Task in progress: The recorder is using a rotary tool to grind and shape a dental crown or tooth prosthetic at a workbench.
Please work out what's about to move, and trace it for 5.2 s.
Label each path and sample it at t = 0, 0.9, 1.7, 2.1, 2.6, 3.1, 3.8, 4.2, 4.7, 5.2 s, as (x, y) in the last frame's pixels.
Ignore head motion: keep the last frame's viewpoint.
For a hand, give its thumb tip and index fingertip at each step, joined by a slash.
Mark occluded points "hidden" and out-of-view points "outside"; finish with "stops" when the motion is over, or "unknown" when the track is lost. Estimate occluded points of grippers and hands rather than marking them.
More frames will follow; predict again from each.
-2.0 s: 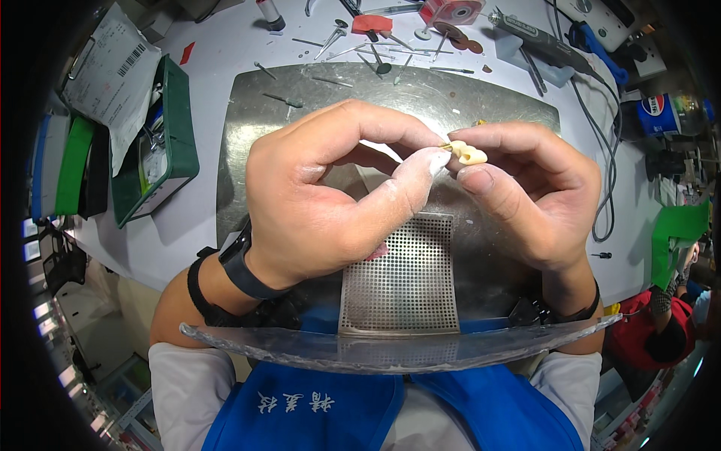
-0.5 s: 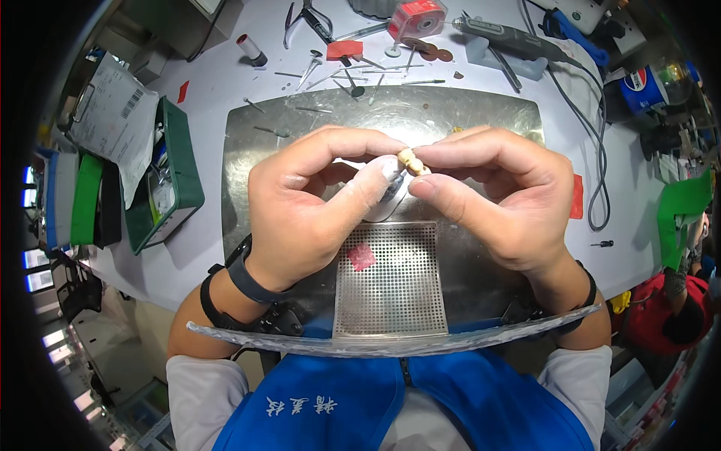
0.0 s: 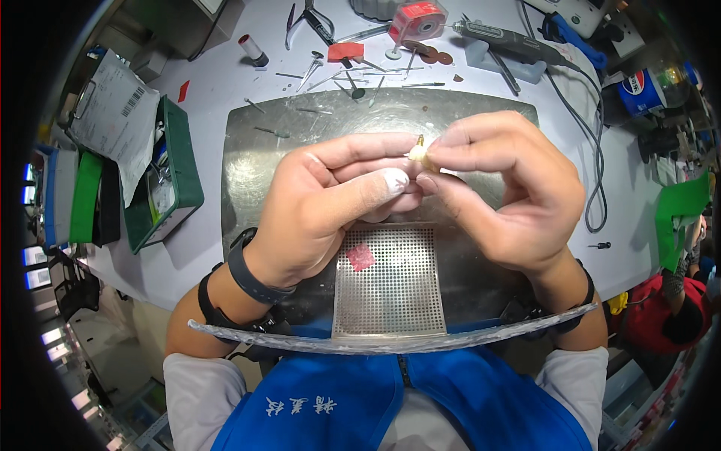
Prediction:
ivory dental bridge: (421, 157) (420, 167) (412, 170) (412, 175) (422, 174) (420, 165) (417, 162) (415, 160) (414, 173) (417, 175)
small yellow-handled screwdriver: (456, 132) (456, 132) (459, 135) (462, 176) (446, 190) (437, 175) (455, 178) (476, 147) (439, 173) (441, 172)
tiny gold metal abutment: (420, 140) (425, 154) hidden hidden hidden hidden hidden hidden hidden hidden
left hand: (391, 172)/(409, 140) (400, 183)/(413, 137) (394, 181)/(405, 154) (393, 189)/(407, 161) (397, 188)/(408, 162) (401, 179)/(414, 161) (403, 182)/(416, 164) (393, 172)/(409, 148) (394, 184)/(410, 161) (388, 187)/(408, 167)
right hand: (436, 183)/(444, 155) (438, 187)/(446, 176) (475, 148)/(480, 135) (473, 188)/(481, 145) (440, 204)/(448, 178) (449, 184)/(431, 150) (454, 184)/(441, 163) (486, 154)/(498, 115) (460, 184)/(462, 168) (466, 183)/(459, 169)

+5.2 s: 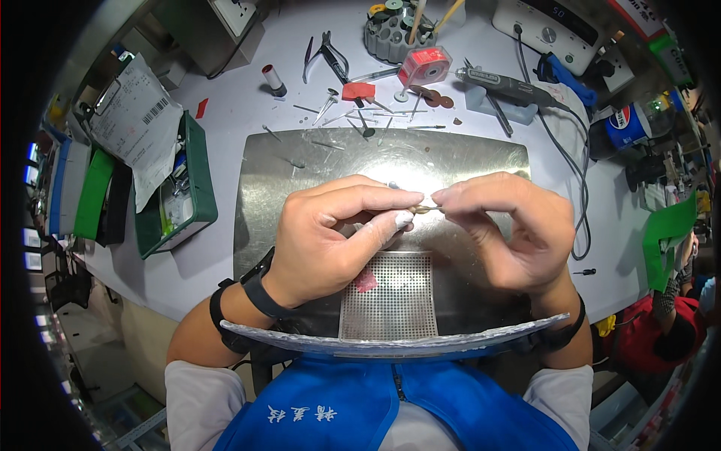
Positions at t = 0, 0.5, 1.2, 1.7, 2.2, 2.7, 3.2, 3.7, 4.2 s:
ivory dental bridge: (418, 210) (424, 211) (424, 218) (419, 209) (425, 226) (417, 210) (467, 144) (419, 191) (398, 187)
small yellow-handled screwdriver: (438, 207) (465, 213) (454, 221) (438, 209) hidden hidden hidden hidden hidden
left hand: (392, 219)/(411, 202) (400, 227)/(412, 200) (396, 230)/(399, 206) (381, 218)/(399, 210) (385, 234)/(407, 226) (384, 219)/(396, 206) (340, 165)/(349, 155) (392, 193)/(407, 166) (381, 189)/(401, 166)
right hand: (460, 218)/(454, 206) (445, 221)/(433, 185) (432, 228)/(434, 212) (434, 222)/(427, 194) (436, 238)/(455, 235) (425, 224)/(434, 209) (468, 165)/(462, 158) (435, 202)/(414, 205) (461, 188)/(445, 177)

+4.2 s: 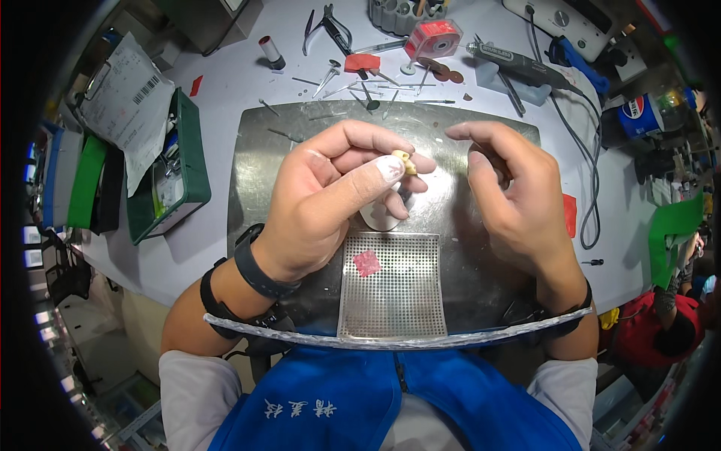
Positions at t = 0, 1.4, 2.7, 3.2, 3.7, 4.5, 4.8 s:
ivory dental bridge: (404, 162) (407, 172) (423, 200) stops
dark gray rotary handpiece: (522, 65) (555, 217) (546, 236) (544, 235) (543, 237) (554, 227) (550, 239)
left hand: (386, 163)/(408, 139) (401, 179)/(410, 147) (400, 205)/(423, 174) (408, 208)/(424, 178) (412, 209)/(424, 180) (408, 206)/(420, 176) (409, 205)/(422, 174)
right hand: (472, 166)/(455, 153) (504, 211)/(521, 167) (503, 227)/(518, 199) (491, 227)/(504, 203) (490, 223)/(499, 202) (517, 221)/(524, 193) (509, 229)/(520, 198)

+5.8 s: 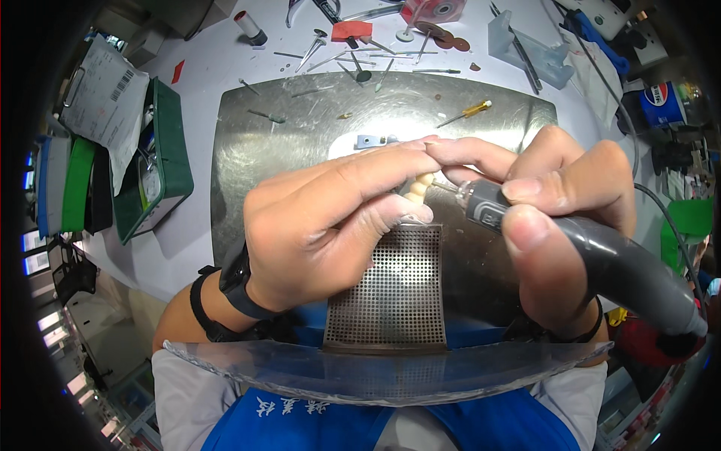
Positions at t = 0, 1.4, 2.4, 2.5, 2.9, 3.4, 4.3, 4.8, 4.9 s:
ivory dental bridge: (419, 187) (412, 169) (422, 191) (423, 191) (425, 193) (427, 196) (423, 198) (414, 188) (414, 193)
dark gray rotary handpiece: (581, 246) (588, 237) (566, 257) (566, 256) (567, 254) (571, 248) (565, 247) (583, 248) (587, 259)
left hand: (399, 195)/(415, 162) (392, 186)/(405, 130) (396, 199)/(417, 164) (397, 199)/(417, 164) (400, 199)/(417, 164) (401, 203)/(419, 167) (398, 206)/(414, 172) (388, 202)/(405, 162) (389, 204)/(406, 164)
right hand: (514, 228)/(534, 193) (555, 226)/(564, 182) (498, 228)/(513, 202) (498, 228)/(512, 202) (501, 219)/(511, 197) (504, 223)/(521, 201) (493, 222)/(513, 195) (534, 223)/(545, 187) (555, 236)/(562, 196)

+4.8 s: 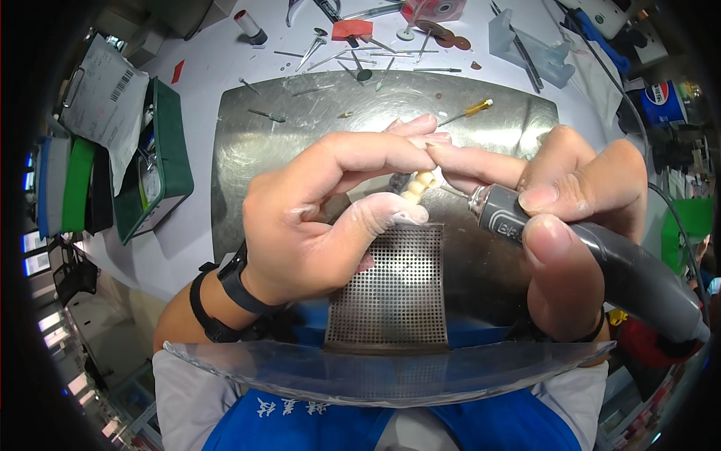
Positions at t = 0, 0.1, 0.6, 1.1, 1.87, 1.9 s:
ivory dental bridge: (417, 187) (416, 192) (420, 195) (427, 195) stops
dark gray rotary handpiece: (588, 248) (592, 259) (569, 270) (569, 255) (576, 247) (576, 247)
left hand: (391, 201)/(408, 161) (391, 203)/(408, 162) (396, 205)/(414, 164) (409, 198)/(420, 157) (406, 207)/(421, 171) (405, 207)/(420, 171)
right hand: (539, 223)/(550, 186) (561, 235)/(567, 195) (491, 240)/(516, 206) (500, 229)/(517, 201) (503, 225)/(523, 197) (503, 223)/(523, 194)

